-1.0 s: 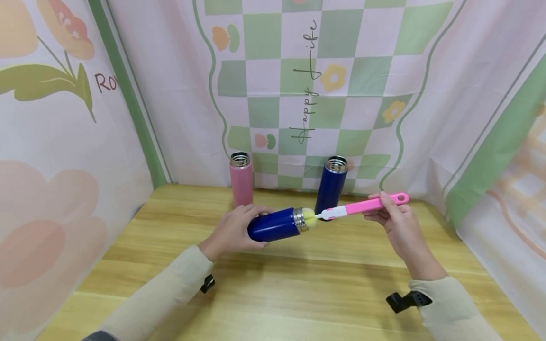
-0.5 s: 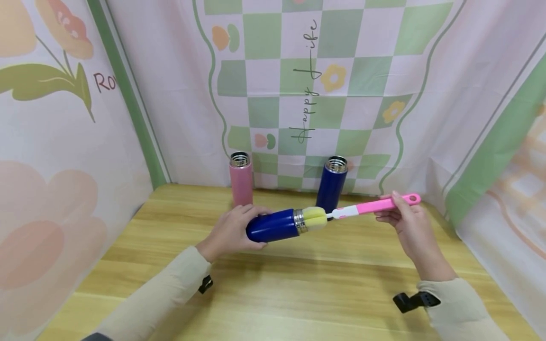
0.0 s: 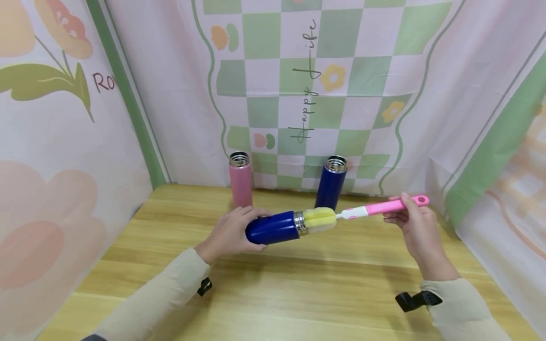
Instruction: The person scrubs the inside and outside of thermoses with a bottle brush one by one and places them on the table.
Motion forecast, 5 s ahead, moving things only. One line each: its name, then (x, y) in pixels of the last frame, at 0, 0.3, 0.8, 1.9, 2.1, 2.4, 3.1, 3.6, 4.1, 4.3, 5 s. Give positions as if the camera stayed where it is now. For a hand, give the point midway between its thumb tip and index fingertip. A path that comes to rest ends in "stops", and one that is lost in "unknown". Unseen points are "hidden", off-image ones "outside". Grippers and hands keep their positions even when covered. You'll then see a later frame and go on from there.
bottle brush with pink handle and yellow sponge: (363, 211) (374, 211) (375, 209) (363, 204) (364, 206) (367, 209) (368, 214) (365, 218) (364, 217) (362, 215) (364, 202)
right hand: (408, 197) (421, 198) (425, 196) (409, 196) (410, 197) (411, 199) (411, 201) (408, 202) (409, 200) (409, 199) (413, 195)

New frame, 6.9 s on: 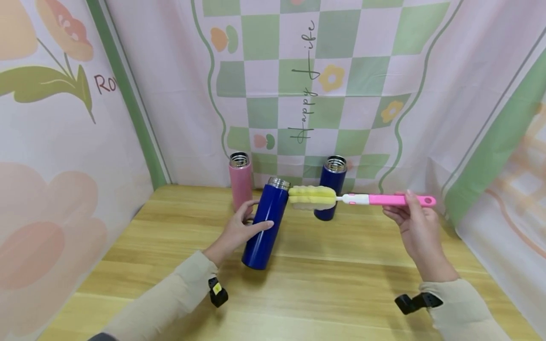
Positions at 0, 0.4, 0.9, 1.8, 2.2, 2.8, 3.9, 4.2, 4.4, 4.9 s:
bottle brush with pink handle and yellow sponge: (363, 199) (359, 198) (354, 201) (346, 227) (345, 228) (347, 216) (359, 198) (362, 198) (360, 199) (354, 202)
left hand: (277, 210) (277, 207) (276, 202) (266, 196) (265, 196) (272, 204) (280, 215) (280, 214) (280, 212) (277, 208)
right hand: (411, 194) (407, 194) (402, 196) (391, 209) (390, 210) (394, 203) (407, 193) (410, 194) (409, 195) (402, 197)

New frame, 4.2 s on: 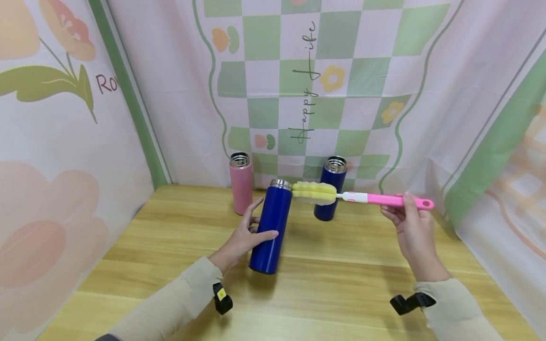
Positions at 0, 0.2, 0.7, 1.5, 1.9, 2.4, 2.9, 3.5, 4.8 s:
blue thermos: (271, 227) (273, 226) (272, 222) (267, 215) (266, 214) (268, 219) (269, 225) (270, 228) (270, 220)
bottle brush with pink handle and yellow sponge: (362, 198) (360, 200) (354, 202) (345, 226) (346, 233) (345, 222) (348, 212) (353, 206) (353, 202)
left hand: (280, 214) (280, 212) (278, 208) (270, 203) (268, 201) (269, 206) (277, 211) (279, 215) (275, 207)
right hand: (410, 194) (409, 196) (402, 198) (390, 209) (388, 212) (389, 206) (395, 200) (399, 198) (399, 197)

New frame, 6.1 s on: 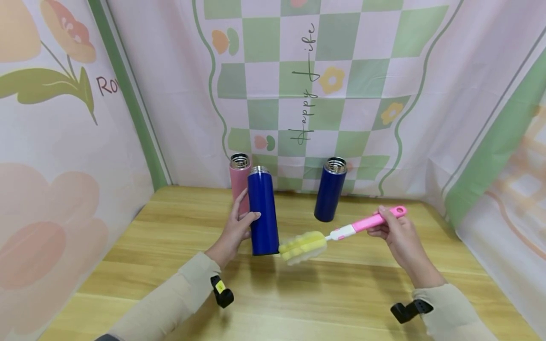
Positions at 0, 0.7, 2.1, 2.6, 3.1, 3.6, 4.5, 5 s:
blue thermos: (263, 212) (263, 216) (271, 224) (272, 225) (270, 226) (265, 221) (262, 215) (263, 216)
bottle brush with pink handle and yellow sponge: (344, 232) (342, 230) (354, 201) (356, 199) (350, 202) (344, 212) (340, 237) (341, 234)
left hand: (264, 201) (270, 204) (276, 211) (275, 211) (276, 209) (273, 208) (267, 202) (267, 204)
right hand: (387, 212) (385, 211) (401, 196) (403, 195) (396, 199) (391, 204) (383, 218) (383, 216)

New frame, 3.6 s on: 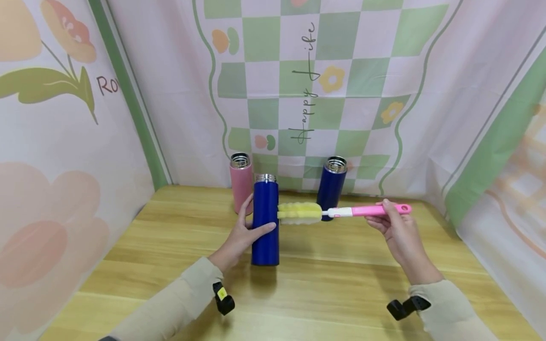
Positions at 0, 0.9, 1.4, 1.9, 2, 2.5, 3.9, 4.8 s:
bottle brush with pink handle and yellow sponge: (344, 211) (341, 236) (341, 233) (342, 222) (344, 218) (352, 204) (351, 203) (344, 223)
right hand: (391, 203) (383, 217) (383, 215) (387, 208) (389, 205) (397, 198) (397, 197) (389, 209)

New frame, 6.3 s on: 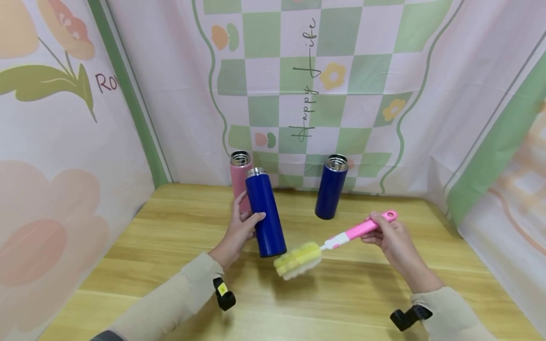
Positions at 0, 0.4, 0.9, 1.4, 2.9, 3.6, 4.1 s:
blue thermos: (264, 213) (264, 211) (265, 209) (263, 207) (265, 205) (269, 207) (272, 203)
bottle brush with pink handle and yellow sponge: (338, 241) (331, 242) (323, 243) (335, 238) (328, 238) (334, 243) (338, 241)
left hand: (265, 201) (265, 200) (265, 199) (263, 197) (265, 194) (273, 198) (283, 201)
right hand: (379, 218) (374, 221) (367, 224) (379, 221) (372, 221) (378, 224) (382, 223)

